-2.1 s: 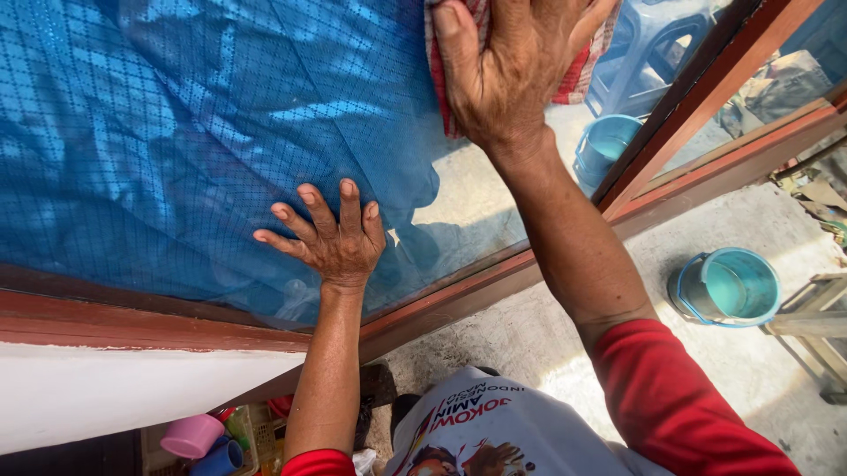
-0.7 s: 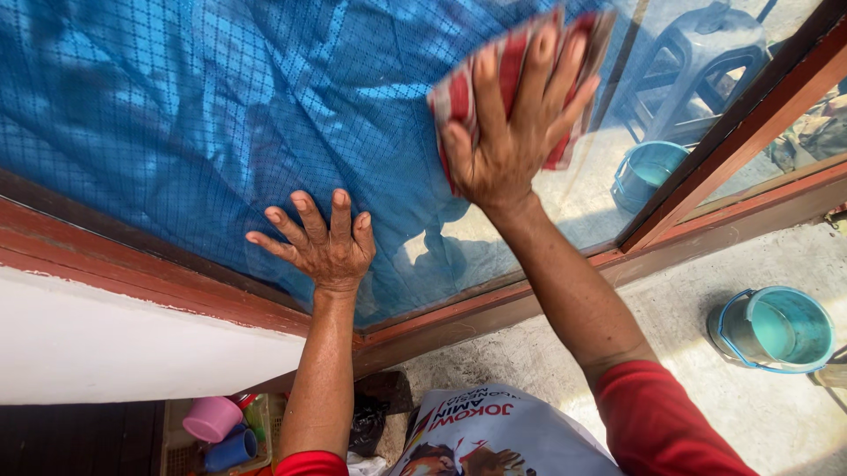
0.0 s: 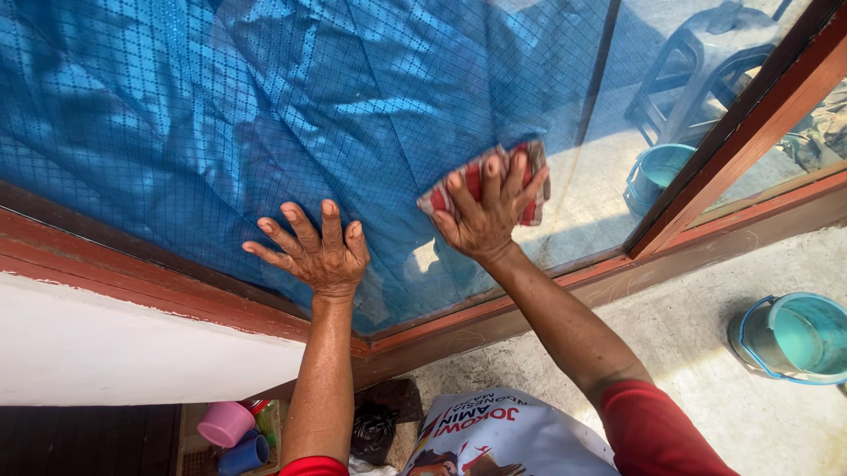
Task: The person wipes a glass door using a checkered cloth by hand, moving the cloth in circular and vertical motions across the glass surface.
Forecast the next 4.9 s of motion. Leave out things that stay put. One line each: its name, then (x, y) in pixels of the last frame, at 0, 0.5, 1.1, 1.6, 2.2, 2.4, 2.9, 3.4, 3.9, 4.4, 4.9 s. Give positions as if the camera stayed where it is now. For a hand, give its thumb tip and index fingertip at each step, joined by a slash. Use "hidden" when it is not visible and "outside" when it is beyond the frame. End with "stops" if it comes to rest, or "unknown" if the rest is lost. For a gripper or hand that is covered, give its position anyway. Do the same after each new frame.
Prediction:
red and white checkered cloth: (490, 184) (477, 150) (460, 147) (444, 147) (453, 190) (425, 108) (434, 215) (390, 175) (379, 201) (391, 233) (336, 142)
left hand: (353, 227)/(326, 202) (353, 226)/(325, 202) (351, 225)/(325, 201) (350, 225)/(324, 202) (350, 224)/(323, 201) (350, 223)/(323, 202) (350, 225)/(323, 206) (325, 228)/(291, 216) (302, 231)/(266, 213) stops
right hand: (433, 212)/(449, 175) (420, 188)/(432, 141) (402, 188)/(407, 136) (388, 186)/(389, 135) (404, 225)/(403, 187) (365, 158)/(369, 92) (399, 232)/(406, 199) (355, 197)/(353, 149) (352, 221)/(350, 179) (364, 248)/(362, 213) (299, 171)/(301, 102)

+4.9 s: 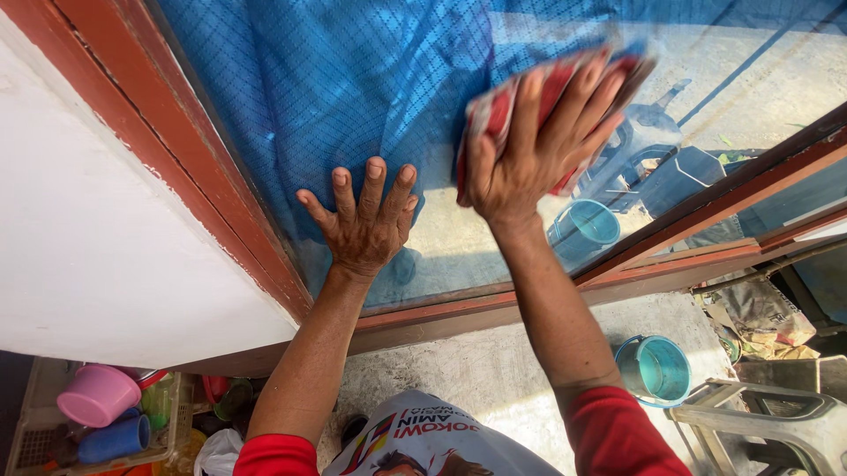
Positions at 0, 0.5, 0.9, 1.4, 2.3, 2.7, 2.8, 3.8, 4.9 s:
red and white checkered cloth: (549, 122) (465, 239) (518, 137) (481, 202) (504, 112) (428, 236) (420, 244) (386, 253) (374, 172)
left hand: (410, 198)/(409, 170) (408, 198)/(405, 172) (408, 200)/(408, 172) (408, 199)/(405, 173) (344, 215)/(344, 199) (259, 212)/(253, 197) (261, 216)/(245, 201) (242, 231)/(246, 208) (245, 228)/(245, 205)
right hand: (482, 135)/(532, 72) (425, 250)/(445, 225) (453, 158)/(491, 97) (435, 213)/(459, 176) (424, 127)/(470, 59) (387, 242)/(407, 213) (382, 246)/(400, 217) (352, 258)/(366, 227) (321, 169)/(353, 122)

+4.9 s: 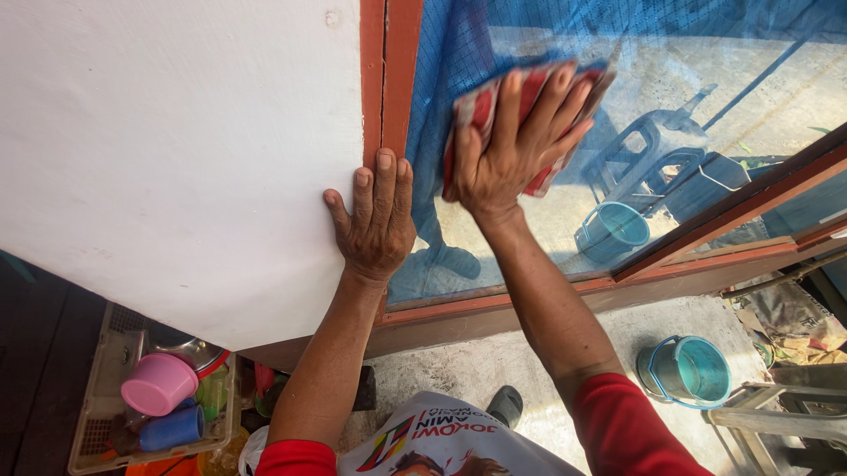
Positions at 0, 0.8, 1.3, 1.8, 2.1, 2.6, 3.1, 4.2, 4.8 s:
red and white checkered cloth: (523, 128) (534, 74) (478, 134) (444, 225) (436, 249) (482, 135) (434, 255) (450, 234) (466, 181)
right hand: (469, 128)/(513, 82) (473, 73)/(536, 29) (418, 150)/(429, 116) (399, 235)/(404, 215) (399, 256)/(402, 238) (422, 160)/(443, 122) (400, 264)/(406, 244) (407, 246)/(426, 221) (413, 197)/(434, 165)

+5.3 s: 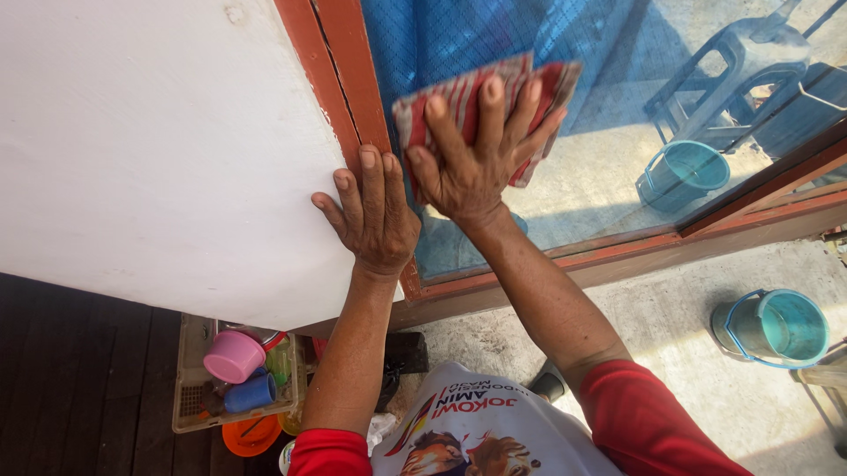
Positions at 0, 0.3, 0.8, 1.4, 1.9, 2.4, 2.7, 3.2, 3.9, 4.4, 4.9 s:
red and white checkered cloth: (483, 122) (477, 176) (479, 180) (479, 180) (482, 179) (496, 115) (485, 173) (498, 169) (479, 213) (501, 107) (488, 200)
left hand: (390, 177)/(388, 153) (389, 177)/(388, 155) (388, 179)/(388, 155) (414, 220)/(415, 200) (507, 196)/(478, 169) (559, 115)/(519, 77) (527, 172)/(506, 148) (541, 160)/(516, 141) (511, 197)/(492, 191) (555, 92)/(524, 58) (525, 189)/(505, 177)
right hand: (414, 156)/(434, 109) (423, 200)/(439, 168) (423, 205)/(441, 169) (434, 204)/(451, 164) (526, 225)/(505, 171) (633, 159)/(712, 99) (625, 170)/(707, 110) (633, 170)/(708, 110) (633, 148)/(672, 96) stops

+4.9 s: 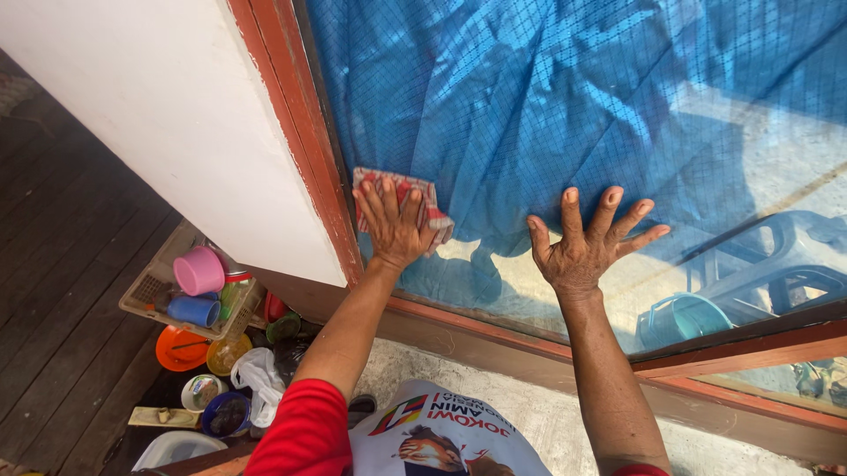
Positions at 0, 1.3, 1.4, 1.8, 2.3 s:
red and white checkered cloth: (401, 206) (389, 193) (384, 161) (392, 160) (408, 204)
left hand: (445, 218)/(414, 190) (437, 207)/(403, 176) (438, 182)/(399, 143) (445, 185)/(407, 144) (450, 219)/(427, 189)

